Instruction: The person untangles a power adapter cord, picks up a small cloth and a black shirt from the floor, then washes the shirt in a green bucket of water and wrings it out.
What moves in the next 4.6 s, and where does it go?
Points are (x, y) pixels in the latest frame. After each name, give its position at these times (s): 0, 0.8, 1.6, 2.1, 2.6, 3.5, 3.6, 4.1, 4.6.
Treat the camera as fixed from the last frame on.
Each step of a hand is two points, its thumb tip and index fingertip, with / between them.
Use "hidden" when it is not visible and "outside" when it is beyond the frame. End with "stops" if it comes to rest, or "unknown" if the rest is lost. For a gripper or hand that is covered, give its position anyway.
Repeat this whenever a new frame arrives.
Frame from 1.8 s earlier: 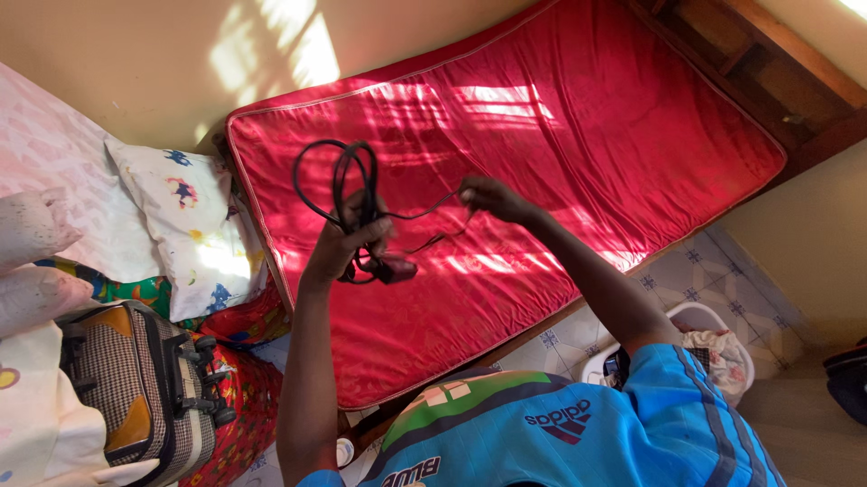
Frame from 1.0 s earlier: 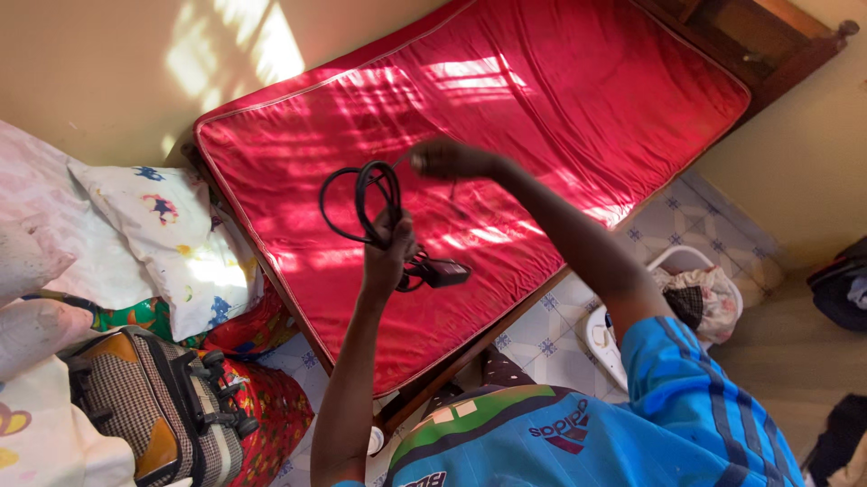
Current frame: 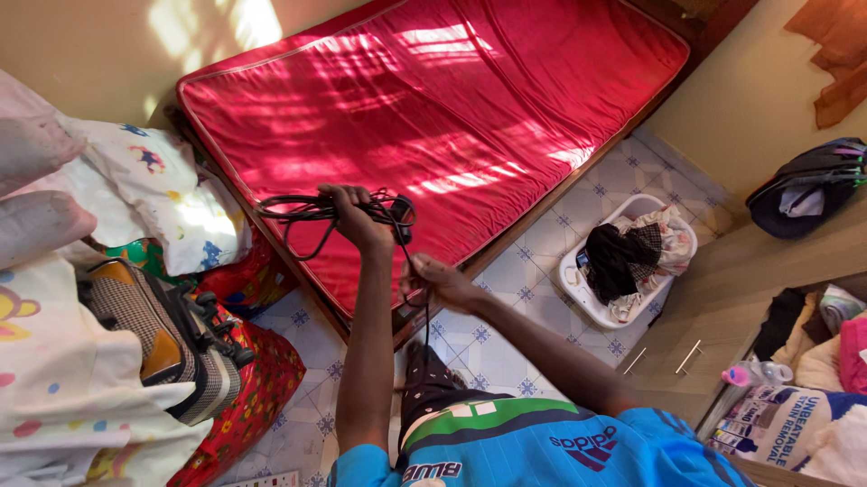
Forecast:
black power adapter with cord: (352, 216) (239, 416) (237, 372) (188, 462) (155, 404) (120, 456) (124, 453) (147, 439) (164, 421)
left hand: (335, 183)/(341, 185) (277, 330)/(274, 351) (226, 316)/(265, 312) (273, 355)/(266, 366) (179, 316)/(200, 318) (162, 329)/(193, 337) (167, 324)/(202, 338) (202, 320)/(222, 329) (193, 317)/(224, 335)
right hand: (420, 264)/(409, 275) (339, 343)/(344, 332) (300, 352)/(291, 374) (329, 362)/(315, 347) (281, 394)/(285, 381) (320, 377)/(320, 368) (320, 377)/(318, 370) (288, 387)/(298, 376) (317, 368)/(329, 365)

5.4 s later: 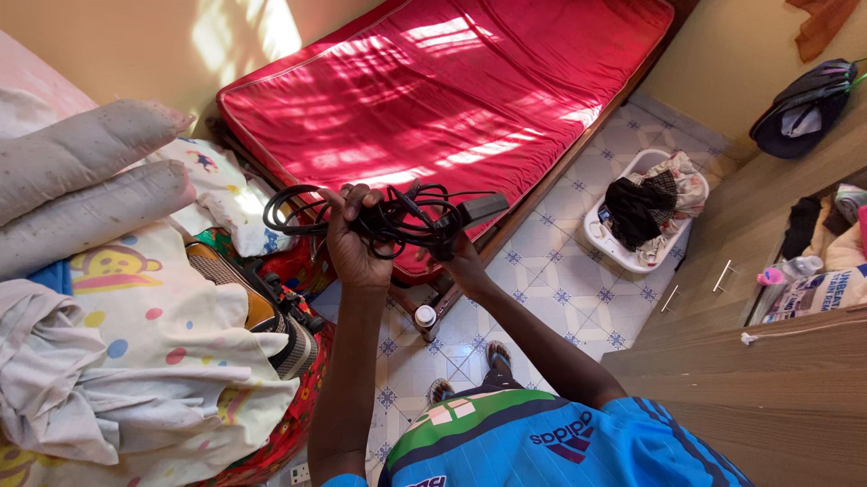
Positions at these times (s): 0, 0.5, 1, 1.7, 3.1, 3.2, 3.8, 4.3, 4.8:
black power adapter with cord: (390, 218) (387, 212) (426, 185) (427, 151) (405, 198) (405, 198) hidden hidden hidden
white power strip: (299, 473) (299, 473) (299, 473) (299, 473) (299, 473) (299, 473) (299, 473) (321, 464) outside
black shirt: hidden hidden hidden (448, 475) (448, 475) (448, 475) (448, 475) (453, 481) (428, 426)
left hand: (318, 193)/(345, 200) (337, 183)/(356, 197) (448, 190)/(440, 188) (419, 244)/(409, 255) (380, 433)/(384, 440) (378, 453)/(383, 460) outside (351, 454)/(344, 443) outside/(332, 483)
right hand: (433, 248)/(428, 225) (445, 235)/(437, 233) (451, 225)/(445, 184) (437, 180)/(435, 165) (376, 392)/(379, 390) (369, 411)/(374, 409) outside (432, 474)/(443, 448) (412, 375)/(412, 368)

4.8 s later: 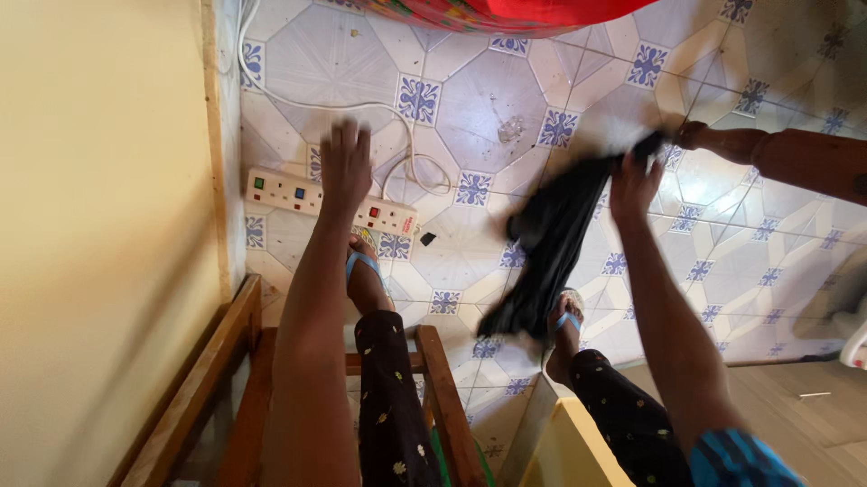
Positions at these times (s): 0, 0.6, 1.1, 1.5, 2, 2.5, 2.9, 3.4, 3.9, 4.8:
white power strip: (332, 203) (332, 203) (332, 203) (332, 203) (332, 203) (332, 203) (332, 203) (368, 238) (387, 206) (338, 179)
black shirt: (555, 243) (497, 128) (471, 109) (423, 110) (404, 111) (421, 135) (427, 112) (459, 199) stops
thin white cable: hidden hidden outside (197, 11) (165, 53) (137, 55) (96, 54) outside (211, 26) (173, 120)
left hand: (366, 165)/(363, 138) (355, 200)/(319, 171) (292, 120)/(280, 91) (238, 49)/(224, 28) (161, 129)/(177, 127) (228, 157)/(232, 157) (205, 148)/(206, 143) (245, 193)/(105, 111) (286, 182)/(267, 185) (231, 175)/(209, 175)
right hand: (620, 163)/(632, 156) (428, 69)/(448, 39) (388, 78)/(407, 31) (298, 47)/(325, 7) (319, 115)/(301, 89) (368, 193)/(350, 185) (382, 152)/(364, 126) (431, 245)/(428, 235) (375, 278)/(380, 249) (378, 243)/(406, 206)

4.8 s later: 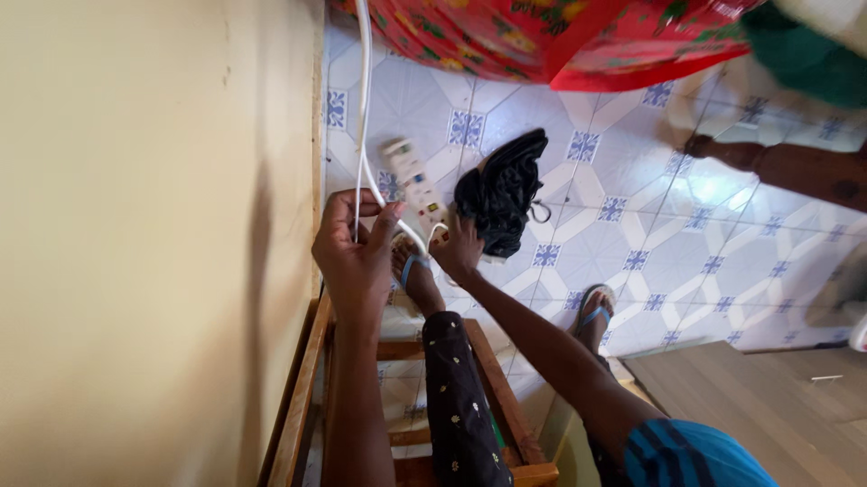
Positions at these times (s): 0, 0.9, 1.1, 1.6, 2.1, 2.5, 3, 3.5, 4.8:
white power strip: (419, 193) (389, 54) (371, 49) stops
thin white cable: (359, 169) (377, 100) (404, 76) (410, 68) (411, 151) (371, 331) hidden hidden outside
left hand: (395, 201)/(380, 202) (371, 146)/(361, 146) (380, 120)/(378, 114) (419, 104)/(380, 89) (456, 321)/(478, 296) outside/(453, 457) unknown
right hand: (433, 241)/(455, 210) (438, 102)/(436, 68) (427, 136)/(437, 96) (448, 150)/(447, 150) (497, 125)/(488, 70) unknown

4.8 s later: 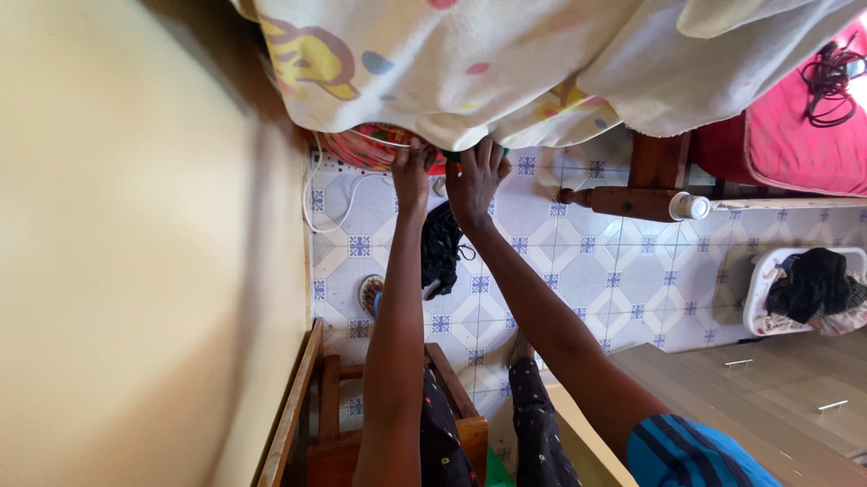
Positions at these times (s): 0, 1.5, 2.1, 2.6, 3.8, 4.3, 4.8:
green cloth: (457, 161) (487, 196) (486, 168) (485, 216) (448, 244) (509, 266) (597, 423)
small white cloth: hidden hidden hidden (466, 182) (471, 233) (531, 297) (620, 392)
thin white cable: (379, 139) hidden (465, 150) hidden hidden hidden hidden
left hand: (415, 140)/(428, 138) (444, 143)/(456, 134) (443, 151)/(448, 137) (447, 160)/(436, 153) (444, 253)/(434, 238) (477, 261)/(501, 253) (777, 329)/(766, 257)
right hand: (450, 160)/(465, 139) (488, 159)/(499, 145) (480, 151)/(480, 141) (473, 197)/(481, 189) (478, 236)/(479, 223) (529, 338)/(531, 304) (619, 400)/(607, 386)

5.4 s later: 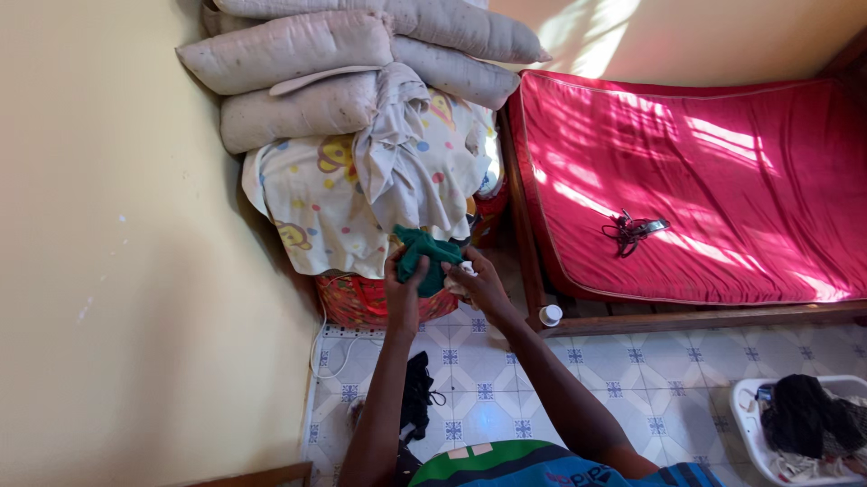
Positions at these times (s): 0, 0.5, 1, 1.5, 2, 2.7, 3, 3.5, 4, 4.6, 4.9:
green cloth: (425, 258) (349, 239) (337, 231) (338, 241) (438, 275) (711, 337) (731, 338) (857, 365) (835, 446) (783, 466) (838, 453)
small white cloth: (461, 279) (366, 241) (346, 223) (344, 227) (475, 249) (679, 344) (706, 321) (802, 351) (779, 377) (766, 407) (769, 401)
left hand: (430, 264)/(402, 246) (339, 221)/(341, 232) (329, 209)/(338, 216) (314, 208)/(344, 216) (416, 233)/(449, 253) (680, 319)/(691, 327) (709, 300)/(710, 311) (817, 343)/(812, 343) (793, 375)/(779, 363) (777, 404)/(765, 390) (782, 399)/(769, 389)
right hand: (447, 263)/(450, 260) (371, 228)/(369, 221) (355, 202)/(359, 194) (344, 197)/(348, 194) (486, 249)/(491, 250) (681, 343)/(708, 328) (751, 329)/(731, 315) (834, 357)/(851, 360) (829, 450)/(842, 470) (768, 459)/(770, 460) (809, 438)/(820, 441)

